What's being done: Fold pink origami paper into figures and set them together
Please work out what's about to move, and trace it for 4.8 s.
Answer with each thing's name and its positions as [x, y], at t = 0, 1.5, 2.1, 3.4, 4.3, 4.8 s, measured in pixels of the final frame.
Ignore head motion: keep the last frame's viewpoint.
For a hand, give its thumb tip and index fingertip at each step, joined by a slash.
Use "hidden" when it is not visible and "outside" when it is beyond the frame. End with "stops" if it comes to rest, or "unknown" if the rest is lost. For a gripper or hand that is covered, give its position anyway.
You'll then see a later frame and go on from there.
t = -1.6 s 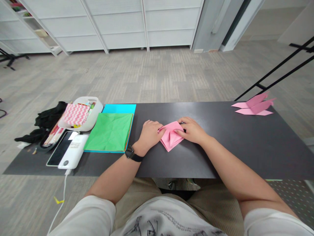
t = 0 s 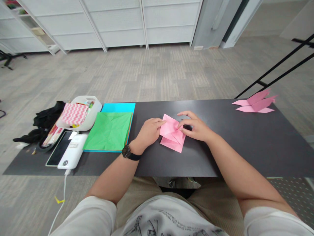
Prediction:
partly folded pink origami paper: [173, 133] [176, 138] [176, 139] [179, 135] [174, 127] [174, 128]
left hand: [159, 126]/[168, 123] [168, 134]/[173, 133] [166, 133]/[176, 129] [161, 132]/[172, 130] [165, 133]/[165, 132] [169, 140]/[171, 137]

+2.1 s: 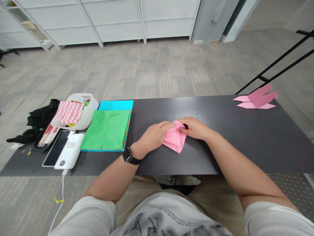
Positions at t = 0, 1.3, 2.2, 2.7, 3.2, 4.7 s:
partly folded pink origami paper: [176, 136] [179, 132] [173, 125] stops
left hand: [165, 131]/[175, 127] [160, 130]/[172, 128] [164, 131]/[165, 130] [168, 138]/[170, 135] [171, 143]/[175, 137] [164, 131]/[163, 133]
right hand: [178, 129]/[174, 128] [183, 124]/[178, 122] [184, 126]/[183, 128] [182, 124]/[180, 126] [182, 126]/[178, 129] [185, 124]/[184, 125]

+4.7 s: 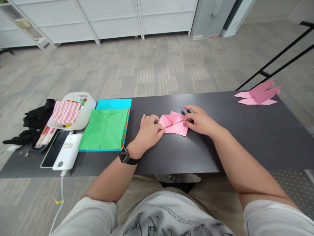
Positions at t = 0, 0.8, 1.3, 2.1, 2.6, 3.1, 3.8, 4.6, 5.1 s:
partly folded pink origami paper: [174, 124] [174, 120] [172, 120] [170, 120] [171, 120] [171, 119] [170, 116] [170, 116] [173, 114]
left hand: [164, 130]/[162, 132] [160, 128]/[158, 129] [162, 129]/[159, 131] [181, 146]/[180, 134] [181, 146]/[180, 135] [182, 146]/[181, 133] [179, 143]/[176, 129] [170, 138]/[170, 131] [163, 130]/[163, 126]
right hand: [185, 122]/[184, 123] [185, 117]/[184, 114] [178, 125]/[181, 116] [175, 124]/[182, 105] [183, 113]/[190, 101] [188, 110]/[187, 106] [176, 121]/[175, 116] [175, 121]/[175, 116] [180, 118]/[179, 113]

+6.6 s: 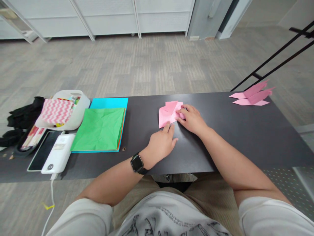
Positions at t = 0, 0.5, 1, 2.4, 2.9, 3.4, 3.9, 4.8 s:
partly folded pink origami paper: [170, 113] [169, 113] [170, 113] [170, 113] [169, 116] [172, 123] [170, 121] [170, 122]
left hand: [175, 140]/[173, 126] [170, 146]/[167, 132] [166, 145]/[162, 134] [172, 141]/[169, 131] [157, 122]/[161, 120] [161, 124]/[166, 124] [161, 125]/[163, 124] [164, 124]/[167, 122]
right hand: [177, 118]/[176, 113] [177, 118]/[176, 113] [177, 118]/[176, 113] [177, 118]/[176, 113] [177, 118]/[174, 114] [180, 120]/[171, 123] [175, 125]/[170, 120] [172, 125]/[167, 118]

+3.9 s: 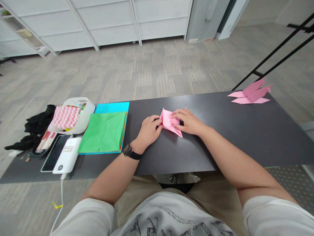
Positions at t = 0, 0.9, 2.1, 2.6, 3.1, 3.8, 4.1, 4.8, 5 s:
left hand: [161, 126]/[163, 125] [163, 125]/[167, 123] [164, 127]/[165, 126] [165, 130]/[163, 129] stops
right hand: [175, 126]/[170, 121] [172, 125]/[166, 119] [172, 123]/[167, 116] [173, 138]/[167, 126] [172, 132]/[165, 123] [170, 128]/[166, 123] [171, 129]/[166, 124] [171, 129]/[166, 124] [171, 132]/[166, 127]

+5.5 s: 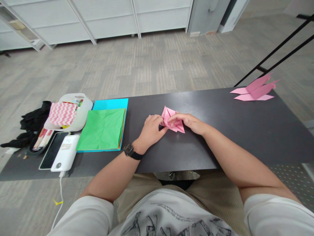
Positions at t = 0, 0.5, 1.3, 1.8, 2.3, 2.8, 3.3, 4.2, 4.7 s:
left hand: [166, 127]/[164, 126] [164, 123]/[167, 123] [165, 123]/[171, 117] [166, 125]/[170, 118] [170, 128]/[170, 118] [173, 138]/[173, 125] [174, 139]/[174, 124] [177, 154]/[180, 141] [176, 145]/[179, 139]
right hand: [183, 121]/[168, 124] [175, 125]/[171, 125] [174, 126]/[168, 120] [175, 132]/[169, 120] [174, 125]/[169, 116] [174, 126]/[169, 115] [175, 121]/[172, 109] [175, 120]/[172, 109] unknown

